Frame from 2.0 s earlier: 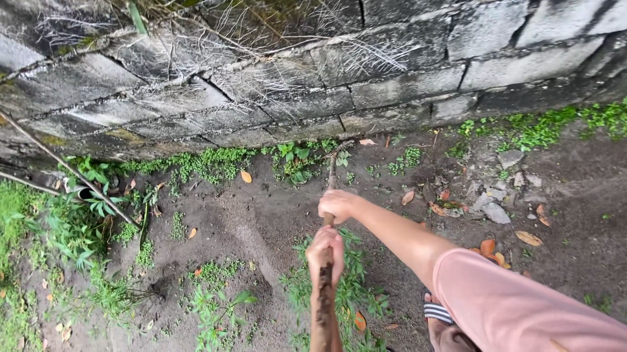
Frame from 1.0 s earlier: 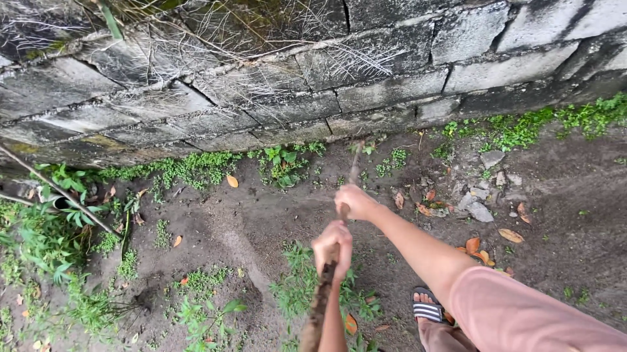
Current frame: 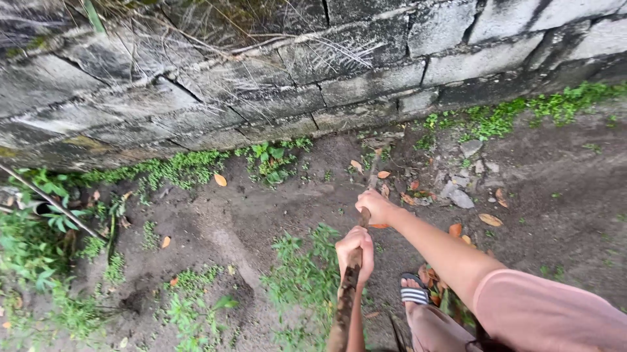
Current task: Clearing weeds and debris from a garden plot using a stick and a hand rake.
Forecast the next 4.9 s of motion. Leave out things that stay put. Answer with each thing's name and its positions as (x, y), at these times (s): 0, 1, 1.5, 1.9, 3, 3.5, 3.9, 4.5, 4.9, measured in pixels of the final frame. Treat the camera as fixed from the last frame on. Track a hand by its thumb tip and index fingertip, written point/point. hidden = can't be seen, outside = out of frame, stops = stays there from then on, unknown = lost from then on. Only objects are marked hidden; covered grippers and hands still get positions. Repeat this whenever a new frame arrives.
rake with long wooden handle: (363, 219) (319, 294) (345, 241) (338, 257) (368, 253) (374, 270) (345, 325) (387, 275) (423, 250)
left hand: (365, 232)/(359, 247) (315, 312)/(312, 328) (356, 240)/(346, 246) (345, 276)/(334, 283) (371, 284)/(364, 293) (377, 296)/(366, 304) (344, 348)/outside (389, 305)/(378, 319) (432, 267)/(411, 279)
right hand: (361, 218)/(367, 213) (322, 289)/(331, 280) (354, 227)/(343, 214) (338, 250)/(336, 238) (367, 248)/(372, 244) (375, 268)/(379, 261) (350, 320)/(356, 315) (379, 268)/(387, 263) (408, 249)/(412, 247)

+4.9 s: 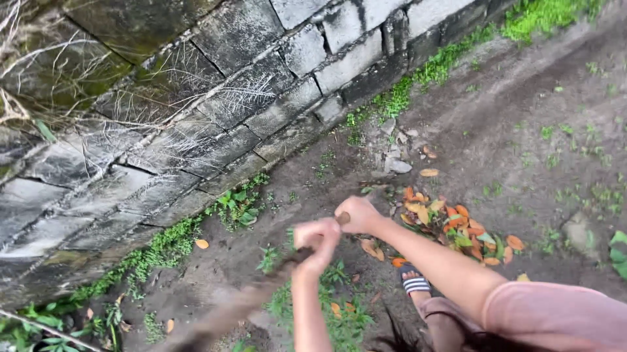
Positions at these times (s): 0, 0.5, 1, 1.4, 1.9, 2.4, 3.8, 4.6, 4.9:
rake with long wooden handle: (340, 220) (416, 196) (387, 222) (398, 212) (394, 217) (438, 229) (477, 285) (559, 297) (476, 270)
pile of fallen leaves and weeds: (453, 227) (453, 227) (453, 227) (453, 227) (453, 227) (453, 227) (453, 227) (453, 227) (456, 279)
left hand: (338, 226)/(329, 244) (429, 209)/(416, 218) (377, 215)/(373, 235) (404, 227)/(398, 235) (388, 216)/(379, 231) (438, 229)/(437, 238) (489, 293)/(471, 302) (579, 319)/(558, 315) (496, 273)/(481, 282)
right hand: (338, 228)/(342, 224) (408, 195)/(411, 196) (382, 224)/(387, 222) (391, 212)/(393, 209) (387, 222)/(389, 221) (432, 236)/(437, 230) (465, 292)/(470, 292) (536, 296)/(540, 296) (458, 272)/(465, 274)

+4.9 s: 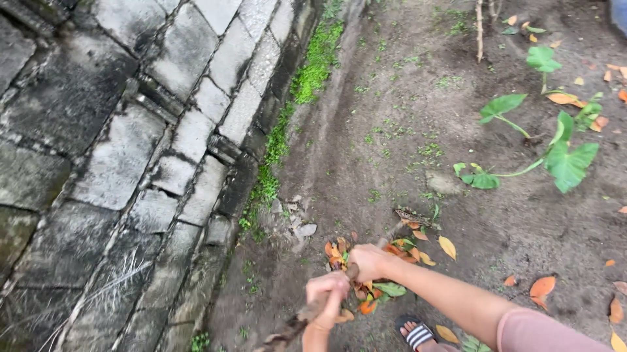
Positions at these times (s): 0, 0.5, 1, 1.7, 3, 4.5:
rake with long wooden handle: (351, 272) (258, 302) (307, 345) outside (369, 282) outside
pile of fallen leaves and weeds: (370, 272) (355, 258) (367, 256) (409, 290) (425, 285) (425, 285)
left hand: (346, 276)/(344, 291) (244, 314)/(242, 335) outside outside (347, 312)/(349, 323) outside
right hand: (354, 276)/(360, 272) (266, 305)/(272, 296) (311, 345)/(315, 333) outside (375, 278)/(369, 269) outside

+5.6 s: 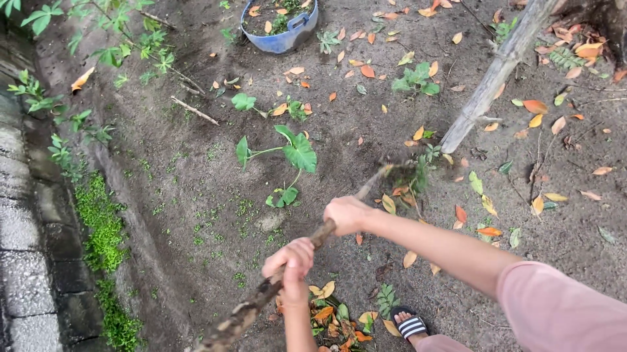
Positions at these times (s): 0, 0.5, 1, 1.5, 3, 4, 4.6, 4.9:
rake with long wooden handle: (324, 231) (396, 216) (326, 323) (388, 285) (362, 199) (347, 182) (331, 297) (306, 319)
left hand: (293, 255)/(299, 270) (405, 238)/(398, 245) outside (400, 323)/(396, 334) (360, 208)/(350, 216) (347, 185)/(343, 193) (326, 317)/(327, 329) (281, 344)/outside
right hand: (338, 230)/(341, 229) (398, 214)/(395, 211) (332, 311)/(339, 306) (389, 272)/(388, 268) (362, 206)/(366, 200) (350, 192)/(349, 182) (346, 292)/(343, 287) (320, 305)/(325, 305)

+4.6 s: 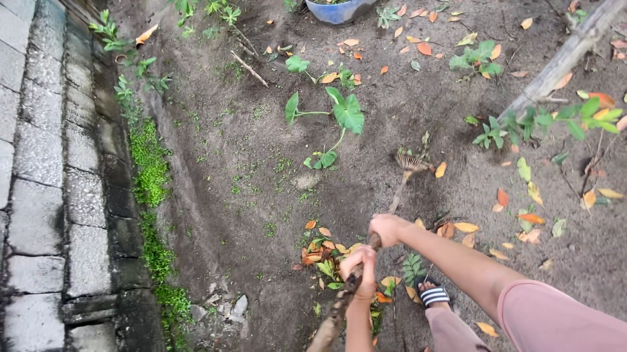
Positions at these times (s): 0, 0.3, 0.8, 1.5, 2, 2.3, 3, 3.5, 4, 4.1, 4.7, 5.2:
rake with long wooden handle: (374, 242) (353, 251) (404, 179) (379, 251) (367, 294) (463, 238) outside (598, 115) (512, 166) (502, 165) (544, 143) (516, 200)
left hand: (372, 252)/(372, 263) (335, 258)/(342, 276) (411, 186)/(407, 195) (377, 269)/(370, 281) (344, 329)/(336, 339) (463, 262)/(446, 275) outside outside/(618, 123) (518, 167)/(512, 175) (499, 163)/(492, 175) (590, 130)/(584, 136) (538, 204)/(530, 213)
right hand: (386, 245)/(383, 241) (363, 248)/(368, 249) (405, 185)/(403, 182) (381, 252)/(380, 247) (369, 285)/(371, 280) (452, 229)/(458, 225) (605, 77)/(605, 71) (575, 121)/(574, 117) (501, 172)/(506, 173) (497, 174)/(495, 174) (544, 139)/(545, 135) (507, 210)/(502, 206)

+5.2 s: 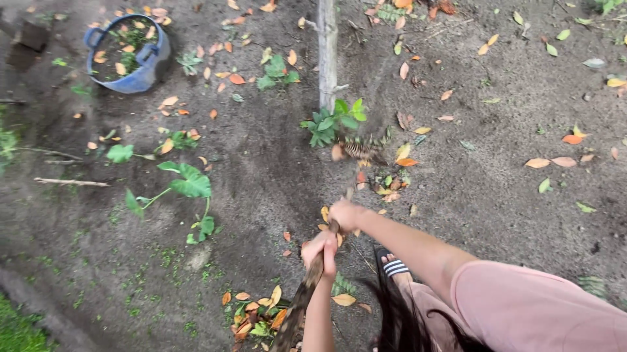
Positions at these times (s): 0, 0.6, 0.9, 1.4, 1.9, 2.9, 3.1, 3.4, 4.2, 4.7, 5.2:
rake with long wooden handle: (333, 228) (326, 217) (330, 214) (323, 184) (386, 70) (335, 188) (319, 230) (299, 243) (412, 162) (329, 259) outside
left hand: (332, 239)/(332, 249) (322, 233)/(321, 248) (339, 228)/(339, 231) (307, 187)/(306, 206) (393, 69)/(384, 73) (338, 199)/(333, 204) (313, 239)/(310, 249) (279, 258)/(279, 271) (417, 162)/(417, 168) (319, 272)/(321, 287) outside
right hand: (341, 230)/(338, 227) (325, 215)/(333, 214) (332, 212)/(330, 212) (326, 190)/(329, 186) (381, 78)/(385, 72) (341, 197)/(344, 192) (320, 236)/(325, 228) (302, 242)/(308, 234) (414, 170)/(414, 170) (339, 258)/(338, 256) outside

